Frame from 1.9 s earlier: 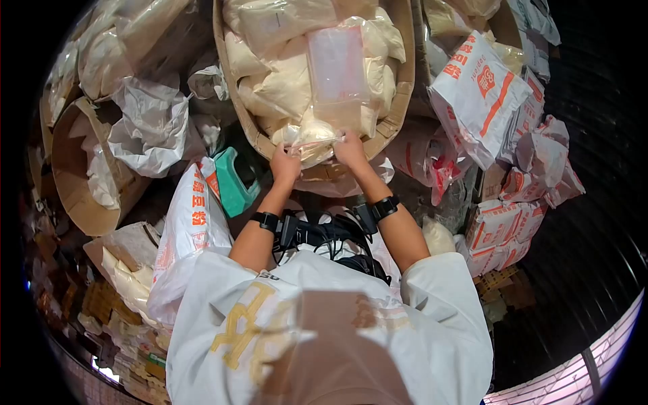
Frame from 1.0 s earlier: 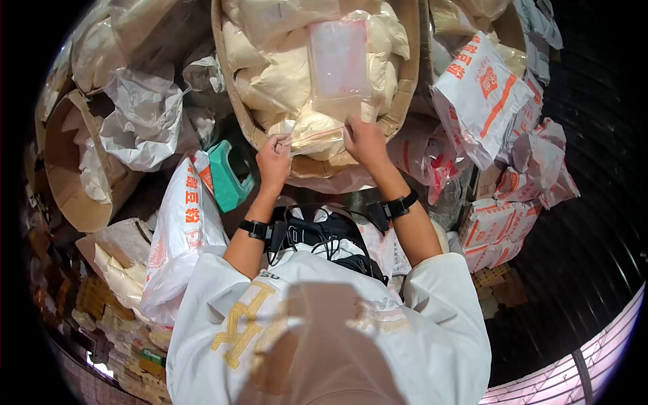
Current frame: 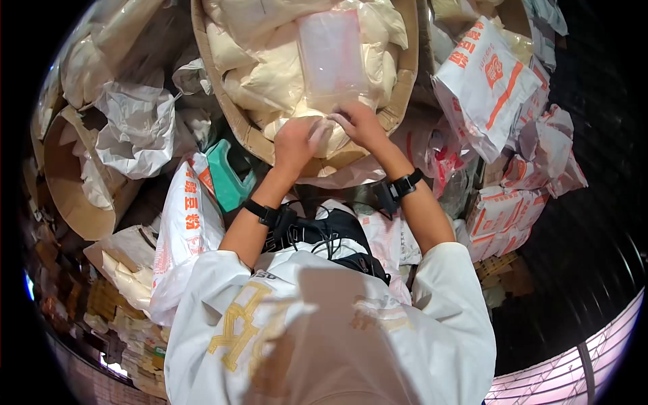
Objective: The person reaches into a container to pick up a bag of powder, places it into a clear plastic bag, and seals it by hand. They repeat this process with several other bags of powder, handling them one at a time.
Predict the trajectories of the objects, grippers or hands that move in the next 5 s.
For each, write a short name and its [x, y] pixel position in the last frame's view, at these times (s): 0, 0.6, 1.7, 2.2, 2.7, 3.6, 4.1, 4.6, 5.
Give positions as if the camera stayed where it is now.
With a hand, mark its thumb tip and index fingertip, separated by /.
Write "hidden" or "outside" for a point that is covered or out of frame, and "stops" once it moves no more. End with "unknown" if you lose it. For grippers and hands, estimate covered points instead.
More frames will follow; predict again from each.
left hand: [322, 128]/[319, 120] [314, 121]/[315, 118] [317, 121]/[315, 119] [317, 125]/[314, 127] [312, 126]/[312, 130] [326, 132]/[319, 128] [307, 141]/[304, 138] [287, 135]/[283, 123] [288, 127]/[285, 121]
right hand: [332, 116]/[334, 111] [326, 121]/[324, 118] [329, 121]/[326, 122] [328, 120]/[325, 124] [324, 121]/[322, 124] [325, 127]/[324, 128] [329, 123]/[328, 123] [344, 116]/[343, 115] [339, 119]/[342, 113]

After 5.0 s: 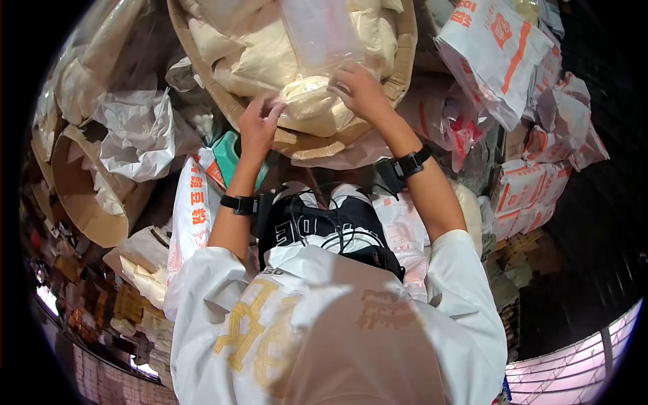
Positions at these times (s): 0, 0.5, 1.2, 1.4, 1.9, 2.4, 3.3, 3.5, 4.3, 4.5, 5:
left hand: [280, 106]/[277, 100] [283, 101]/[281, 99] [274, 96]/[276, 97] [269, 89]/[270, 84] [282, 100]/[280, 94] [290, 97]/[285, 86] [290, 87]/[285, 82] [291, 86]/[287, 84] [301, 83]/[296, 78] [311, 82]/[308, 78] [302, 84]/[300, 82]
right hand: [334, 89]/[337, 82] [326, 92]/[326, 87] [325, 85]/[327, 80] [325, 77]/[329, 79] [329, 85]/[332, 81] [309, 90]/[310, 81] [323, 85]/[329, 81] [321, 82]/[326, 79] [322, 82]/[325, 78] [321, 80]/[322, 74] [329, 80]/[333, 76]

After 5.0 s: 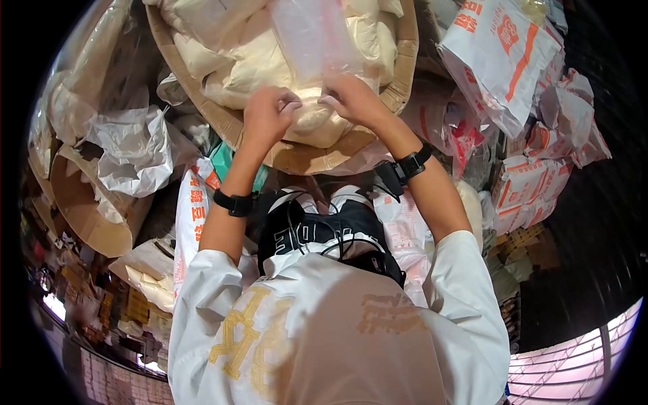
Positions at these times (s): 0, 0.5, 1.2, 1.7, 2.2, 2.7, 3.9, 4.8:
clear zip bag filled with pale yellow powder: [313, 118] [301, 122] [280, 157] [253, 237] [255, 279] [179, 186] hidden hidden
left hand: [297, 105]/[294, 102] [265, 121]/[262, 121] [263, 166]/[258, 149] [235, 245]/[234, 203] [238, 305]/[221, 262] [167, 212]/[177, 191] [191, 155]/[192, 147] [314, 161]/[307, 155]
right hand: [324, 99]/[329, 94] [324, 110]/[328, 105] [287, 145]/[287, 141] [320, 277]/[300, 253] [282, 274]/[260, 242] [176, 230]/[179, 222] [350, 136]/[342, 129] [464, 165]/[456, 158]

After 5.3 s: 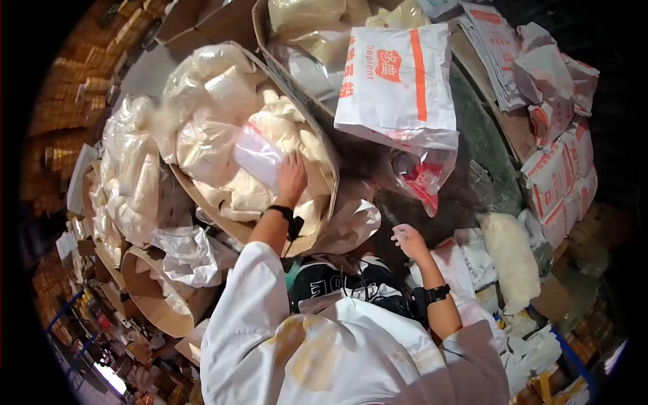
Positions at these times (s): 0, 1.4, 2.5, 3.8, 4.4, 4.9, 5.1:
stack of empty clear zip bags: [260, 156] [258, 166] [247, 229] [251, 232] stops
left hand: [301, 171]/[297, 150] [252, 192]/[247, 188] [224, 234]/[228, 239] [220, 248]/[219, 249] [220, 258]/[219, 257] stops
right hand: [397, 233]/[393, 230] [282, 208]/[281, 204] [238, 248]/[243, 241] [242, 270]/[241, 260] [244, 277]/[242, 272] [239, 284]/[239, 286] [234, 284]/[236, 280]

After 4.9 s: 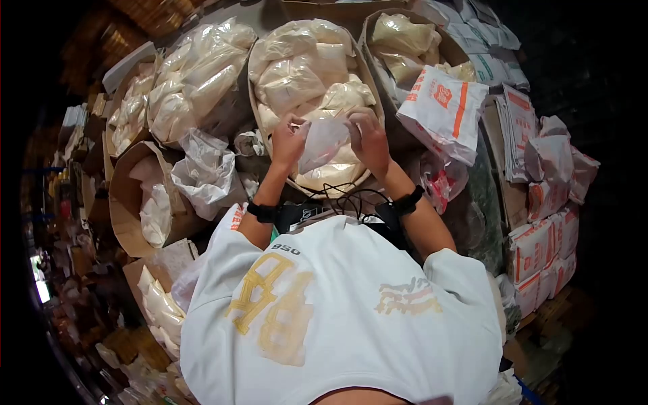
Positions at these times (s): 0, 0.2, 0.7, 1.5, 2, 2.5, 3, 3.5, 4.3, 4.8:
stack of empty clear zip bags: [321, 142] [322, 142] [319, 142] [305, 123] stops
single empty clear zip bag: hidden hidden [338, 128] [357, 91] [348, 99] [337, 117] [315, 128] [312, 123] [295, 121] [298, 121]
left hand: [309, 124]/[305, 125] [306, 125]/[302, 126] [297, 124]/[293, 125] [330, 114]/[332, 113] [333, 125]/[342, 117] [328, 144]/[333, 137] [317, 156]/[316, 153] [311, 148]/[311, 143] [294, 150]/[295, 147] [294, 151]/[296, 150]
right hand: [346, 124]/[350, 120] [350, 115]/[355, 113] [355, 119]/[349, 115] [385, 102]/[385, 97] [337, 127]/[337, 123] [331, 133]/[332, 139] [317, 146]/[319, 151] [312, 141]/[312, 147] [298, 141]/[299, 149] [295, 143]/[296, 151]

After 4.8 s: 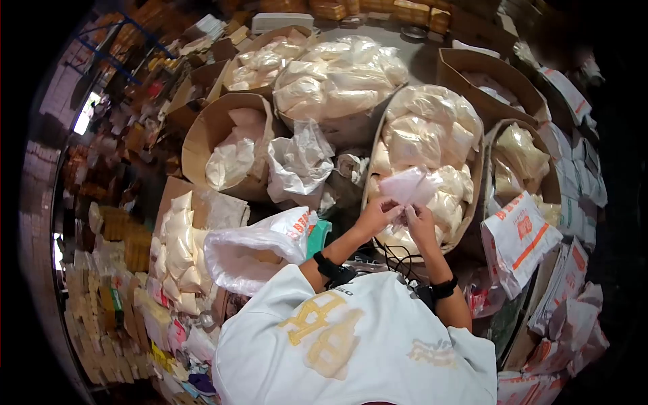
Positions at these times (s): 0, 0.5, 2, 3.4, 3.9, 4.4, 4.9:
single empty clear zip bag: [418, 189] [431, 198] [445, 212] [447, 223] [452, 226] [447, 219] [440, 203]
left hand: [401, 210]/[403, 211] [411, 207]/[411, 206] [434, 218]/[434, 219] [436, 235]/[435, 230] [439, 235]/[434, 236] [435, 237]/[429, 233] [435, 228]/[430, 226]
right hand: [405, 205]/[400, 210] [415, 217]/[410, 211] [439, 219]/[437, 220] [438, 234]/[434, 233] [444, 243]/[446, 244] [441, 241]/[443, 240] [440, 225]/[438, 230]

